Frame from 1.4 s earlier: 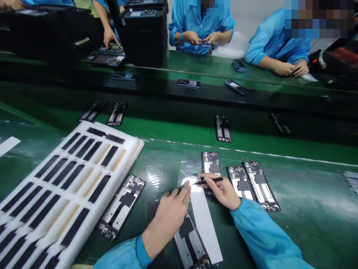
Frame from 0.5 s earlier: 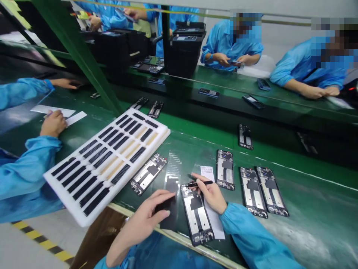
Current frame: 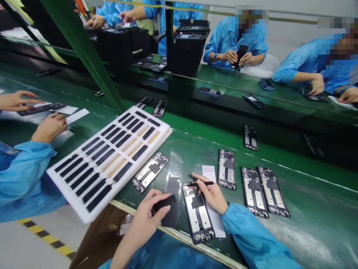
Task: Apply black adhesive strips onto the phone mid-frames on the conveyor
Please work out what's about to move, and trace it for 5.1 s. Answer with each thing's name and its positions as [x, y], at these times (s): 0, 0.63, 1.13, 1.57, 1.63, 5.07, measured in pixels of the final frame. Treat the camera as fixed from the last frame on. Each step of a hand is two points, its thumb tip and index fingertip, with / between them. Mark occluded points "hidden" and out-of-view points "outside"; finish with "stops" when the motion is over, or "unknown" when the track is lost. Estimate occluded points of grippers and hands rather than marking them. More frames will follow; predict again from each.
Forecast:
black tweezers: [201, 184] [196, 193] hidden hidden hidden hidden
black and silver phone mid-frame: [198, 212] [198, 212] [197, 206] [195, 206] [195, 205] [268, 140]
bunch of small black plastic parts: [164, 204] [176, 211] [209, 235] [207, 236] [207, 233] [142, 149]
left hand: [167, 205]/[172, 195] [179, 212]/[183, 202] [206, 240]/[211, 232] [207, 238]/[211, 226] [205, 235]/[210, 218] [145, 149]/[141, 149]
right hand: [198, 181]/[190, 176] [199, 196]/[192, 191] [250, 254]/[236, 233] [225, 264]/[211, 229] [226, 265]/[210, 230] unknown

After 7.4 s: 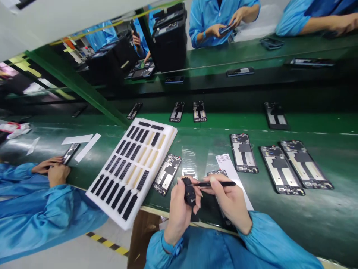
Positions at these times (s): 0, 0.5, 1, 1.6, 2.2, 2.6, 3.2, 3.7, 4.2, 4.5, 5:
black tweezers: [216, 184] [256, 178] [241, 158] [241, 159] [235, 150] [237, 174] [229, 172] [229, 173] [240, 156] [213, 158] [236, 151]
bunch of small black plastic parts: [189, 192] [176, 184] hidden hidden hidden [205, 187] hidden hidden hidden hidden hidden
left hand: [183, 179]/[196, 183] [178, 176]/[180, 174] [210, 183]/[221, 163] [208, 181]/[221, 163] [212, 179]/[221, 163] [200, 189]/[205, 178] [202, 194]/[210, 178] [201, 193]/[210, 178] [199, 189]/[206, 175] [185, 192]/[189, 179] [197, 183]/[205, 168]
right hand: [211, 180]/[204, 181] [244, 166]/[235, 169] [239, 153]/[234, 159] [238, 157]/[233, 161] [231, 147]/[225, 150] [233, 171]/[224, 173] [226, 169]/[218, 170] [225, 172]/[219, 172] [238, 151]/[234, 156] [211, 153]/[209, 159] [231, 147]/[229, 152]

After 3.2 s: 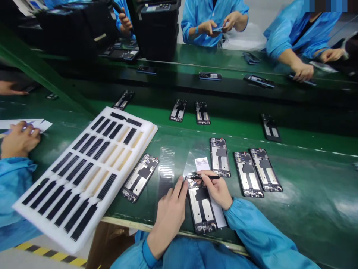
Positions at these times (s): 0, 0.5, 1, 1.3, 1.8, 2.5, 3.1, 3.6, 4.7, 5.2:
black tweezers: [205, 177] [206, 178] [217, 161] [192, 162] [213, 156] [217, 147] [220, 148] [221, 147] [272, 202] [313, 226]
bunch of small black plastic parts: hidden hidden hidden hidden hidden hidden hidden [197, 156] [221, 196] [202, 205]
left hand: [176, 199]/[186, 182] [176, 198]/[186, 182] [174, 194]/[182, 179] [158, 199]/[165, 184] [173, 189]/[183, 172] [185, 166]/[197, 152] [188, 169]/[201, 154] [198, 160]/[200, 152] [223, 199]/[229, 205] [208, 211]/[208, 209]
right hand: [203, 175]/[196, 175] [202, 178]/[196, 177] [216, 157]/[212, 161] [191, 157]/[187, 163] [210, 152]/[207, 156] [216, 141]/[211, 147] [219, 142]/[215, 148] [221, 140]/[215, 144] [269, 192]/[246, 181] [302, 212]/[280, 196]

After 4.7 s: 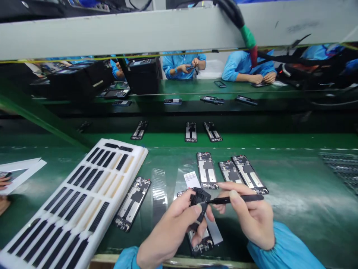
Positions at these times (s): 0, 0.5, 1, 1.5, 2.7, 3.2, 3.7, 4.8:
black tweezers: [235, 200] [284, 219] hidden hidden hidden hidden [231, 232] [176, 199]
black and silver phone mid-frame: [199, 228] [199, 228] [199, 228] [195, 219] [190, 133] stops
black and silver phone mid-frame: [212, 132] [212, 132] [212, 132] [212, 132] [222, 128] [227, 137] [205, 230] [205, 230]
bunch of small black plastic parts: [200, 203] [192, 219] [202, 252] [203, 252] hidden [128, 234] [155, 222] [142, 218]
left hand: [201, 206]/[208, 211] [197, 224]/[199, 223] [189, 255]/[208, 241] [188, 252]/[207, 232] unknown
right hand: [231, 191]/[217, 186] [271, 207]/[256, 197] [246, 266]/[229, 249] [224, 268]/[209, 237] [210, 121]/[212, 120] [224, 142]/[227, 147] [217, 223]/[221, 234] [170, 195]/[167, 196]

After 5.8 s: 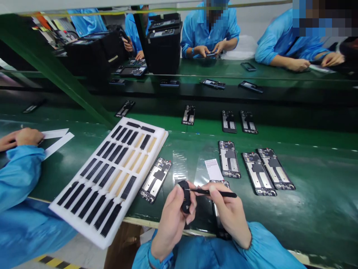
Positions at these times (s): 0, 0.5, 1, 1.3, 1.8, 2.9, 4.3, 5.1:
black tweezers: [215, 193] [235, 188] [230, 160] [235, 158] [229, 147] [242, 156] [228, 156] [227, 160]
bunch of small black plastic parts: [185, 196] [176, 189] hidden hidden hidden [216, 165] hidden hidden
left hand: [183, 185]/[194, 188] [177, 179]/[179, 178] [192, 187]/[204, 175] [192, 182]/[207, 168] [196, 166]/[210, 155] [221, 165]/[223, 164] [193, 179]/[208, 167] [194, 181]/[208, 170]
right hand: [210, 189]/[200, 189] [231, 175]/[223, 175] [226, 156]/[221, 162] [232, 152]/[226, 158] [227, 142]/[222, 149] [242, 151]/[230, 155] [226, 154]/[222, 159] [223, 159]/[218, 162]

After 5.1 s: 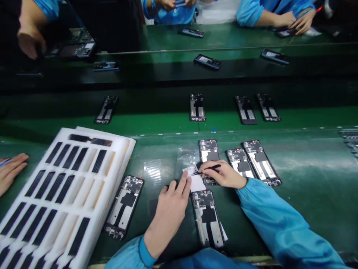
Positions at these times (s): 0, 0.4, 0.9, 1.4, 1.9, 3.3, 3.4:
black tweezers: [209, 169] [207, 168] [204, 167] [220, 194] [216, 196] [247, 191] [272, 226]
bunch of small black plastic parts: hidden hidden hidden hidden hidden [193, 242] [213, 264]
left hand: [173, 198]/[189, 179] [175, 199]/[189, 179] [175, 201]/[189, 179] [176, 222]/[190, 197] [178, 224]/[193, 198] [183, 250]/[190, 227] [197, 264]/[211, 245]
right hand: [204, 170]/[199, 172] [202, 170]/[198, 172] [198, 167]/[191, 164] [216, 191]/[205, 184] [211, 193]/[202, 184] [253, 186]/[243, 177] [277, 212]/[264, 197]

